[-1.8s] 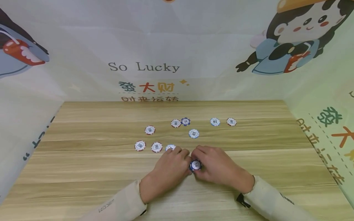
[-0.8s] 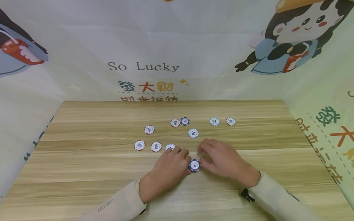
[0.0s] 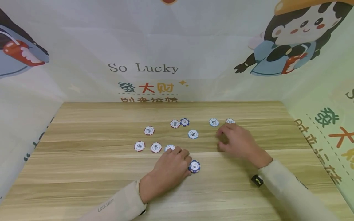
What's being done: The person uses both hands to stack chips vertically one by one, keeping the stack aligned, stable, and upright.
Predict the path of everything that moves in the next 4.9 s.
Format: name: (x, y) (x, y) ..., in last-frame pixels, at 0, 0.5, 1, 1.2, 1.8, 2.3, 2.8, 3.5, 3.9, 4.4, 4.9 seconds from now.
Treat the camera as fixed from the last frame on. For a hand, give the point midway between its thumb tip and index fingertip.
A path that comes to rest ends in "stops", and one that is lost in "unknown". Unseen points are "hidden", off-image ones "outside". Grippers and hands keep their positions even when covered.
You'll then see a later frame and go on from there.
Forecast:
red and white poker chip: (230, 122) (230, 123) (231, 124) (231, 126) (230, 132) (222, 141) (214, 148) (201, 159) (196, 163) stops
right hand: (212, 137) (220, 125) (220, 124) (220, 125) (221, 132) (214, 139) (205, 146) (193, 155) (189, 159) stops

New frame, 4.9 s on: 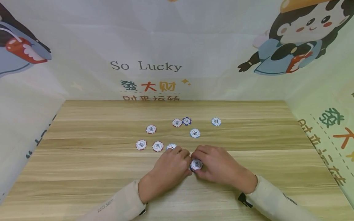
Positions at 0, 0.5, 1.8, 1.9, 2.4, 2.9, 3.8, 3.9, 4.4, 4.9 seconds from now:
light blue poker chip: (171, 147) (171, 147) (172, 149) (172, 150) (178, 154) (188, 161) (197, 164) stops
left hand: (185, 161) (173, 154) (169, 142) (169, 142) (174, 149) (183, 157) (192, 158) (193, 158) (186, 160) (174, 169)

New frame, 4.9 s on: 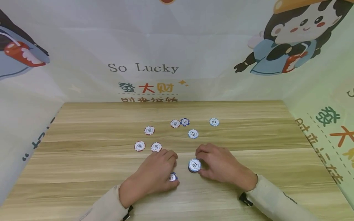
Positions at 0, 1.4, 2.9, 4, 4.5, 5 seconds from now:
dark blue poker chip: (173, 177) (178, 170) (195, 164) stops
left hand: (172, 169) (173, 166) (192, 156) (162, 144) (155, 143) (153, 145)

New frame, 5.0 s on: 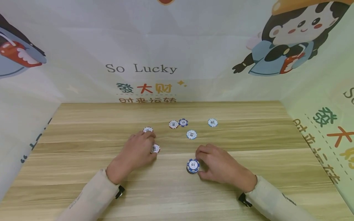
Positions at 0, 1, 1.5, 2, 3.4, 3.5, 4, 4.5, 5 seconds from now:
red and white poker chip: (155, 149) (164, 155) (174, 159) (181, 161) (193, 165) stops
left hand: (152, 146) (160, 151) (170, 157) (176, 158) (185, 156) (181, 155) (149, 143) (138, 143) (138, 143)

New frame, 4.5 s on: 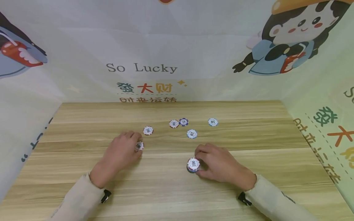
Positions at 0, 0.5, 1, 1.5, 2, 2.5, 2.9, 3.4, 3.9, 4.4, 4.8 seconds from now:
red and white poker chip: (139, 146) (139, 145) (148, 147) (164, 152) (180, 158) (191, 162) (194, 163) stops
left hand: (139, 142) (139, 142) (146, 144) (161, 147) (177, 154) (187, 157) (191, 158) (191, 159) (186, 161) stops
right hand: (191, 162) (191, 162) (191, 162) (191, 162) (191, 162) (190, 161) (190, 159) (191, 159) (194, 160) (202, 143) (206, 126)

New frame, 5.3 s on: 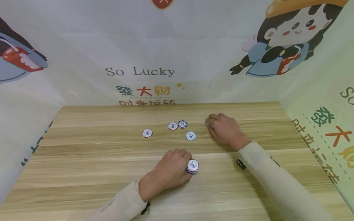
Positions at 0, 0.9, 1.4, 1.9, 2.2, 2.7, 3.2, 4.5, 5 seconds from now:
light blue poker chip: (209, 124) (213, 130) (212, 139) (207, 149) (204, 152) (196, 160) (193, 163) stops
right hand: (201, 123) (206, 129) (204, 137) (198, 146) (195, 150) (188, 156) (185, 161) (190, 139) (186, 134)

